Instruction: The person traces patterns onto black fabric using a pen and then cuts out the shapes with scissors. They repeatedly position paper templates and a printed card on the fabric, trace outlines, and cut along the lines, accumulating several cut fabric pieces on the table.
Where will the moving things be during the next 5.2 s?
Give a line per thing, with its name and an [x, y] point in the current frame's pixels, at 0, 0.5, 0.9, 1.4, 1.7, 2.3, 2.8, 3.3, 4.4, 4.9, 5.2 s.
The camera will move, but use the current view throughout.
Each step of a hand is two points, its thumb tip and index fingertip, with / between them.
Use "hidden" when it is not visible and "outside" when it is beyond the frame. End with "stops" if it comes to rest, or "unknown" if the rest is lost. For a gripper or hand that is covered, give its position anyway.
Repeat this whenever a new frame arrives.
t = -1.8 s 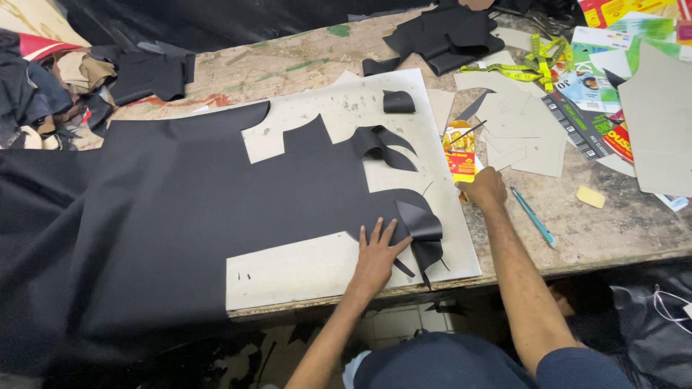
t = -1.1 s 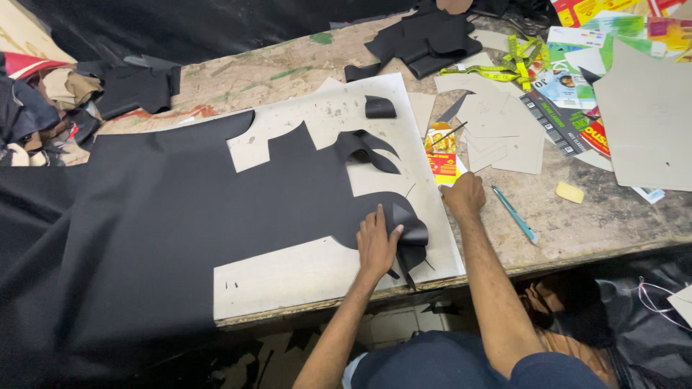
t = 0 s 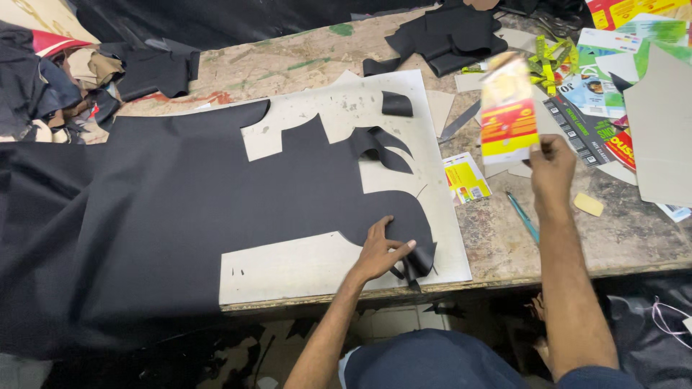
tongue-shaped red and yellow card template: [508, 110] [380, 215] [379, 220] [383, 220] [383, 217] [381, 215] [380, 218] [380, 216] [389, 220] [379, 220] [380, 219]
teal craft knife: [523, 218] [523, 218] [523, 218] [523, 218] [523, 218] [523, 218] [523, 218] [511, 209] [340, 217] [360, 212] [373, 209]
left hand: [413, 249]/[405, 250] [386, 258]/[392, 250] [340, 230]/[341, 215] [345, 230]/[347, 216] [344, 228]/[346, 213] [342, 226]/[344, 213] [363, 222]/[405, 208] [356, 228]/[404, 213] [404, 218]/[391, 220] [372, 214]/[399, 219] [374, 217]/[399, 218]
right hand: [532, 144]/[531, 142] [411, 201]/[411, 194] [405, 203]/[404, 195] [430, 237]/[428, 227] [428, 251]/[421, 235] [434, 250]/[421, 230] [465, 215]/[458, 206] [518, 216]/[519, 209] [344, 231]/[337, 220] [401, 244]/[387, 234] [450, 253]/[441, 241]

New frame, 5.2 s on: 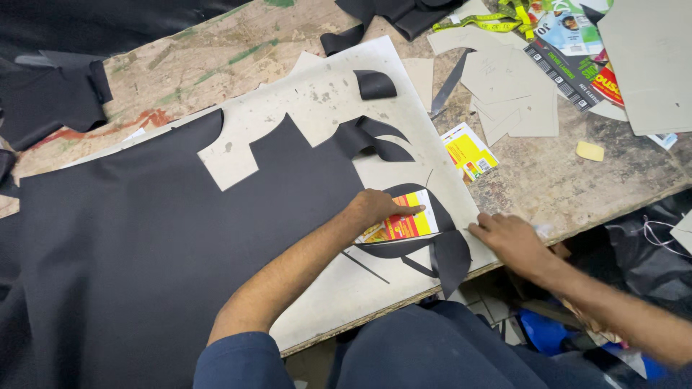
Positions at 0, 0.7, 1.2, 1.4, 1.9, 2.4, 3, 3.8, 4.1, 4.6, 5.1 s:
teal craft knife: [407, 222] [439, 205] [450, 224] [455, 231] [404, 205] [352, 178] [382, 181] [400, 221] [407, 237] [344, 245] [384, 228]
left hand: [393, 221]/[419, 214] [386, 216]/[425, 212] [384, 221]/[425, 208] [385, 223]/[427, 209] [393, 232]/[405, 210] [394, 241]/[412, 203] [390, 242]/[390, 213] [387, 241]/[412, 210] [383, 206]/[388, 202] [383, 213]/[386, 204] [381, 206]/[386, 203]
right hand: [490, 239]/[476, 228] [434, 203]/[435, 191] [449, 265]/[449, 253] [464, 249]/[460, 239] [415, 203]/[399, 196] [354, 219]/[348, 217] [362, 219]/[358, 210] [476, 190]/[463, 176] [413, 244]/[407, 225] [346, 244]/[345, 226] [405, 253]/[378, 252]

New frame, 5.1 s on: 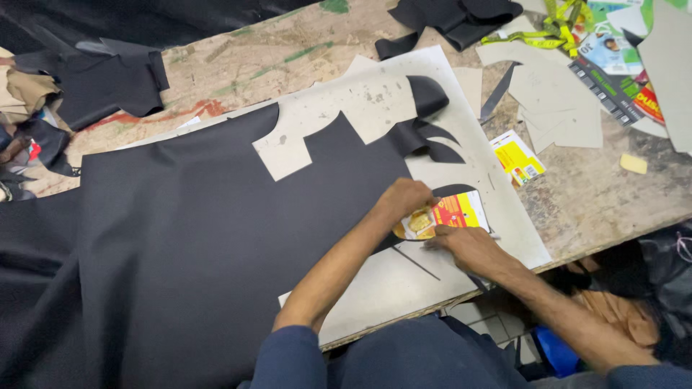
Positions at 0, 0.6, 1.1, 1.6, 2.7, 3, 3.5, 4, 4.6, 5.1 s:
tongue-shaped red and yellow card template: [443, 215] [457, 221] [454, 219] [592, 199] stops
teal craft knife: [437, 223] [477, 211] [485, 212] [630, 197] [527, 169] [492, 160] [400, 203] [396, 169] [410, 212] [400, 235]
angular card template, grey with a yellow and brown printed side: hidden hidden hidden hidden hidden [424, 91] [351, 189] [345, 187] [362, 188] [365, 196]
tongue-shaped black fabric piece: hidden [457, 223] [454, 220] [590, 199] stops
left hand: [429, 204]/[433, 201] [423, 240]/[428, 200] [419, 216]/[419, 191] [408, 207]/[412, 189] [465, 297]/[465, 287] [444, 303]/[449, 291] [374, 291]/[377, 278] [334, 231]/[332, 207] [350, 212]/[331, 183] [345, 197]/[323, 183]
right hand: [455, 249]/[427, 245] [468, 229]/[488, 199] [477, 225]/[489, 219] [613, 211]/[646, 187] [636, 120]/[654, 122] [474, 159]/[482, 163] [394, 210]/[399, 202] [395, 179]/[395, 165] [406, 214]/[402, 200] [404, 243]/[396, 219]

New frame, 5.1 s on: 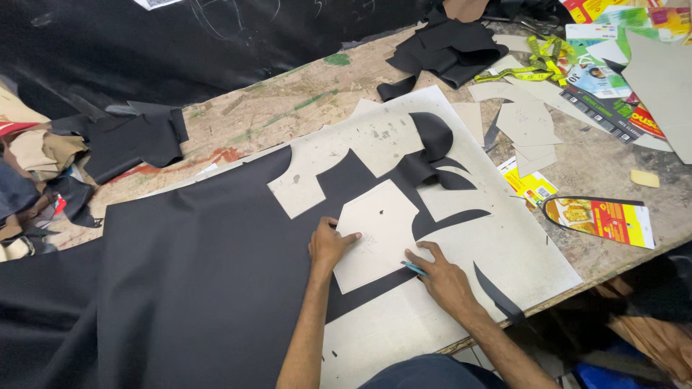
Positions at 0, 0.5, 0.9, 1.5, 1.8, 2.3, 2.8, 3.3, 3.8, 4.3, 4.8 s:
teal craft knife: [415, 269] [452, 260] [431, 247] [429, 239] [427, 235] [431, 239] [432, 237] [435, 239] [436, 235] stops
angular card template, grey with a yellow and brown printed side: [376, 232] [375, 213] [368, 215] [370, 214] [367, 212] [366, 213] [366, 213] [367, 214] [365, 214] [369, 215] [370, 215]
left hand: [358, 235]/[335, 223] [351, 240]/[359, 230] [357, 246]/[361, 235] [339, 248]/[326, 221] [331, 243]/[318, 214] [329, 243]/[316, 213] [330, 244]/[315, 215] [331, 243]/[316, 214] [332, 245]/[316, 216] [339, 249]/[328, 213] [340, 242]/[325, 212]
right hand: [420, 277]/[410, 253] [440, 259]/[437, 245] [429, 250]/[421, 232] [421, 240]/[417, 227] [422, 240]/[419, 228] [423, 240]/[421, 226] [424, 240]/[422, 227] [426, 240]/[424, 228] [427, 240]/[423, 224] stops

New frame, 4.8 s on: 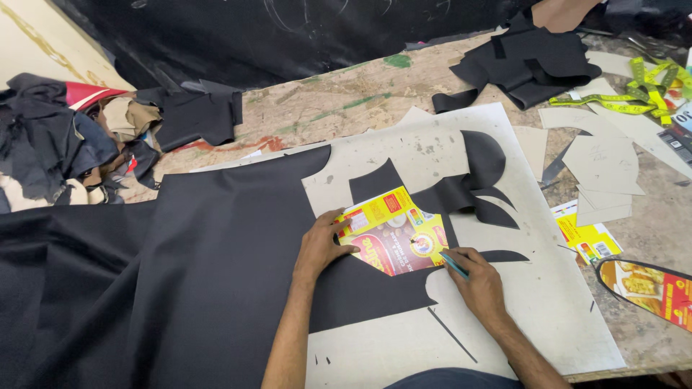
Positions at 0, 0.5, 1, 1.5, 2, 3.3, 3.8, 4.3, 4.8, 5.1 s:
teal craft knife: [454, 265] [457, 261] [377, 205] hidden hidden [397, 188] [417, 213] [429, 213] [441, 213] [430, 217]
angular card template, grey with a yellow and brown printed side: [393, 232] [399, 229] [381, 236] [388, 237] [386, 234] [378, 228] [380, 234] [383, 233] [378, 224] [375, 224]
left hand: [356, 252]/[349, 219] [356, 246]/[352, 220] [389, 254]/[383, 218] [389, 255]/[385, 225] [388, 258]/[384, 217] [404, 236]/[385, 197] [397, 235]/[387, 193] [406, 243]/[390, 192] [397, 232]/[413, 201] [395, 240]/[417, 205]
right hand: [448, 267]/[448, 253] [451, 264]/[451, 250] [393, 211]/[379, 201] [340, 208]/[326, 204] [359, 207]/[343, 200] [400, 194]/[398, 183] [419, 220]/[413, 206] [449, 215]/[430, 208] [447, 218]/[439, 206] [433, 221]/[432, 208]

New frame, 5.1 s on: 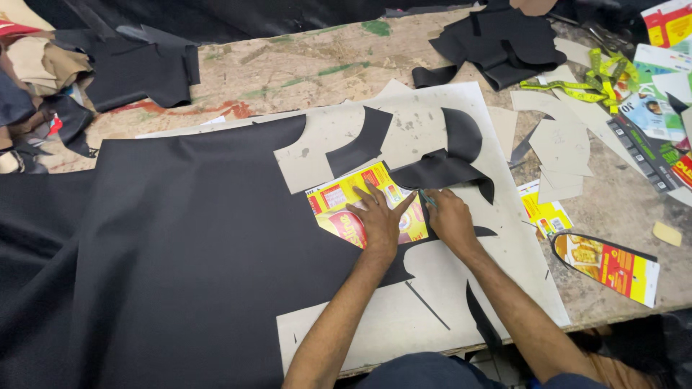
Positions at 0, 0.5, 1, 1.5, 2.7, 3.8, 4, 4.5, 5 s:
teal craft knife: [426, 201] [441, 183] [456, 165] [341, 146] [388, 283] hidden hidden hidden hidden
angular card template, grey with a yellow and brown printed side: [368, 207] [369, 211] [374, 214] [372, 216] [389, 214] [383, 208] [386, 206] [372, 216] [368, 217]
curled, spiky black fabric offcut: [441, 173] [441, 173] [432, 181] [348, 174] hidden hidden hidden hidden hidden
curved black fabric strip: [364, 145] [364, 145] [364, 145] [369, 126] hidden hidden hidden hidden hidden
left hand: [388, 224]/[412, 188] [376, 223]/[415, 193] [383, 226]/[419, 198] [388, 226]/[413, 194] [373, 192]/[384, 185] [379, 193]/[378, 163] [377, 193]/[379, 167] [345, 193]/[371, 195] [347, 204]/[370, 197]
right hand: [430, 205]/[428, 192] [447, 271]/[441, 249] [447, 177]/[456, 162] [349, 162]/[340, 142] [401, 300]/[393, 282] [340, 250]/[337, 236] [344, 244]/[338, 233] [388, 269]/[375, 259] [423, 246]/[396, 247]

